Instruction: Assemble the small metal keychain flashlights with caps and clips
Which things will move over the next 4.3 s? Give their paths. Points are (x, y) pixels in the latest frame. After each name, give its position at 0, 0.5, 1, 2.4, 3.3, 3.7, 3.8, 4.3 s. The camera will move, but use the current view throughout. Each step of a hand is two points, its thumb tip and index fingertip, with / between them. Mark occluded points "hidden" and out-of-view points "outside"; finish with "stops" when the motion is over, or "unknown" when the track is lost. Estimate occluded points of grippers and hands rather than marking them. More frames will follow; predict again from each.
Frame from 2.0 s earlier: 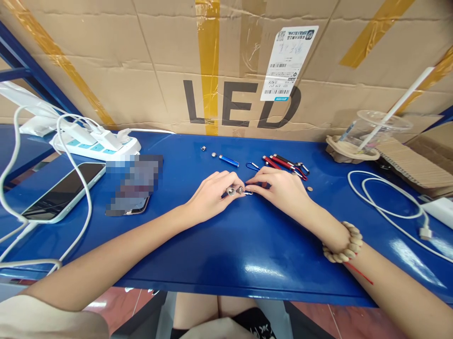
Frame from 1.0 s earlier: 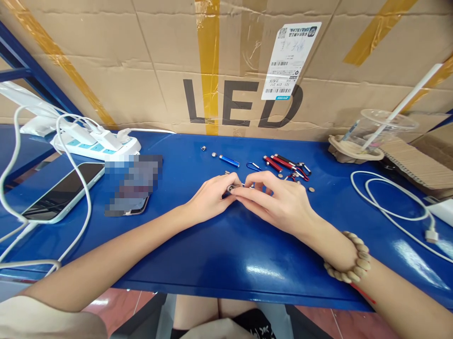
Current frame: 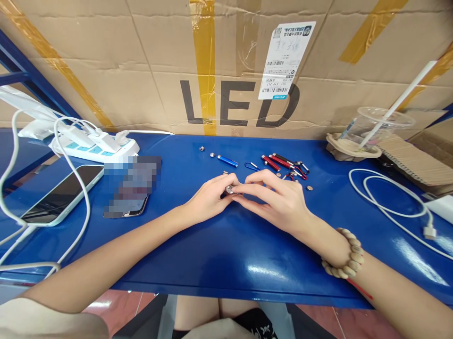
silver flashlight body: (228, 189) (225, 182) (229, 185) (223, 178) (232, 182) (232, 182) (233, 181) (224, 177)
button cell battery: (250, 184) (250, 184) (250, 182) (251, 182) (238, 182) (237, 182) hidden hidden
left hand: (236, 191)/(234, 194) (239, 187)/(227, 187) (237, 192)/(235, 191) (234, 180)/(228, 183) (239, 185)/(243, 186) (238, 186)/(243, 185) (237, 184)/(242, 183) (231, 178)/(228, 176)
right hand: (241, 193)/(236, 189) (250, 178)/(241, 175) (252, 184)/(249, 183) (254, 183)/(249, 183) (246, 185)/(241, 185) (244, 188)/(236, 186) (250, 178)/(242, 176) (274, 173)/(280, 173)

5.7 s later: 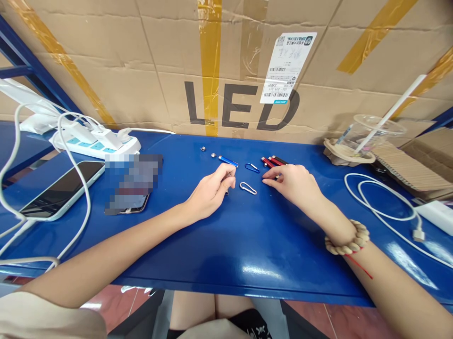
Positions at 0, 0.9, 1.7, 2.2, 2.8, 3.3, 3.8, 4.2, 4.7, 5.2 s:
silver flashlight body: (229, 176) (227, 177) (233, 180) (228, 172) (221, 170) (223, 169) (224, 171) stops
button cell battery: (263, 179) (259, 181) (242, 180) hidden hidden hidden hidden hidden hidden hidden
left hand: (233, 177)/(232, 181) (233, 178)/(233, 175) (240, 184)/(243, 179) (233, 175)/(233, 171) (226, 168)/(228, 166) (227, 169)/(228, 166) (228, 170)/(230, 167) (230, 171)/(232, 169) stops
right hand: (267, 180)/(264, 180) (260, 184)/(257, 181) (245, 182)/(243, 181) (245, 181)/(239, 174) (236, 202)/(221, 197) (236, 201)/(226, 199) (235, 201)/(232, 200) (237, 198)/(237, 197) stops

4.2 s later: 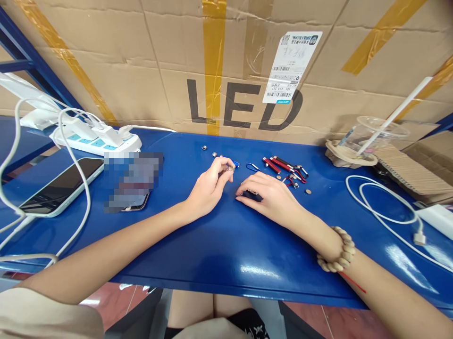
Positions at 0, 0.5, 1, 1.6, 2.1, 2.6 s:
silver flashlight body: (226, 170) (227, 171) (228, 171) (228, 171) (230, 179) (232, 187)
left hand: (231, 171)/(233, 169) (232, 171)/(235, 170) (232, 172)/(236, 170) (232, 172)/(236, 171) (241, 182)/(242, 180) (245, 193)/(236, 175)
right hand: (238, 198)/(238, 197) (239, 197)/(239, 197) (239, 196)/(239, 196) (239, 195)/(237, 194) (248, 181)/(242, 181) (239, 189)/(230, 186)

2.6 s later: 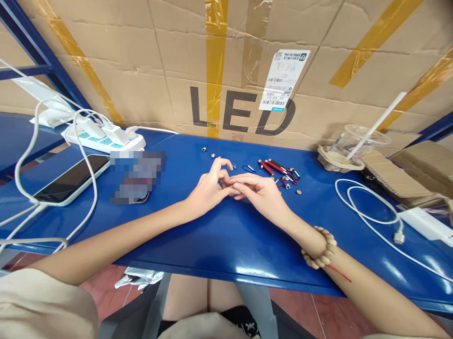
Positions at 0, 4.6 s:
left hand: (239, 189)/(232, 173) (245, 283)/(228, 306)

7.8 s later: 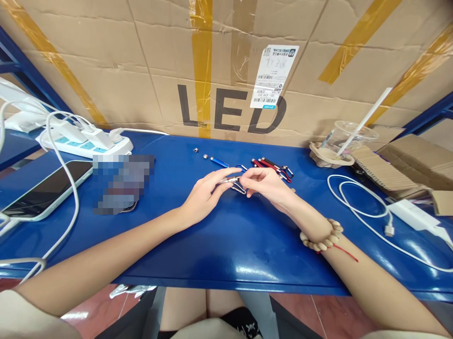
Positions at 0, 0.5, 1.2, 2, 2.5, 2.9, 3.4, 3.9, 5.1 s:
silver flashlight body: (228, 180) (229, 180) (229, 178) (229, 188) (230, 190) (228, 188) stops
silver flashlight end cap: (237, 179) (236, 179) (236, 176) (236, 187) (236, 190) (234, 188) (234, 185) stops
left hand: (231, 182)/(240, 173) (229, 182)/(239, 178) (230, 179)/(237, 174) (232, 189)/(236, 191) (231, 190)/(230, 195) (230, 189)/(229, 194) (230, 187)/(236, 186) stops
right hand: (234, 184)/(241, 184) (232, 184)/(239, 186) (237, 180)/(236, 176) (236, 191)/(241, 195) (233, 191)/(246, 195) (232, 190)/(246, 193) (229, 189)/(243, 191) (230, 184)/(244, 188) (230, 183)/(242, 186)

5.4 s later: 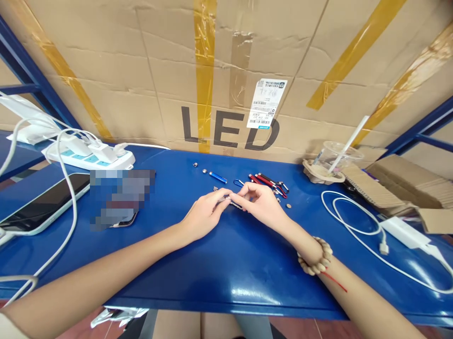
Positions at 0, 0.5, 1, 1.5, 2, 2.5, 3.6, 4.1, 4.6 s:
silver flashlight body: (225, 197) (225, 195) (226, 194) (226, 190) (220, 184) (216, 189) (221, 196) (224, 194) (225, 196)
silver carabiner clip: (236, 204) (236, 204) (236, 204) (236, 204) (235, 200) (233, 199) (230, 197) (236, 186) (232, 188)
silver flashlight end cap: (230, 195) (231, 194) (231, 192) (231, 189) (225, 182) (220, 184) (225, 193) (228, 191) (229, 193)
left hand: (229, 197)/(234, 198) (229, 197)/(235, 197) (230, 196)/(235, 194) (225, 192)/(232, 194) (222, 187)/(223, 194) (226, 193)/(220, 195) (226, 197)/(221, 203) (230, 196)/(226, 203) (230, 196)/(229, 208)
right hand: (228, 194)/(239, 199) (228, 195)/(239, 200) (231, 190)/(241, 199) (233, 194)/(232, 189) (234, 203)/(236, 201) (233, 202)/(232, 202) (230, 201)/(228, 204) (240, 190)/(231, 180) (235, 195)/(227, 186)

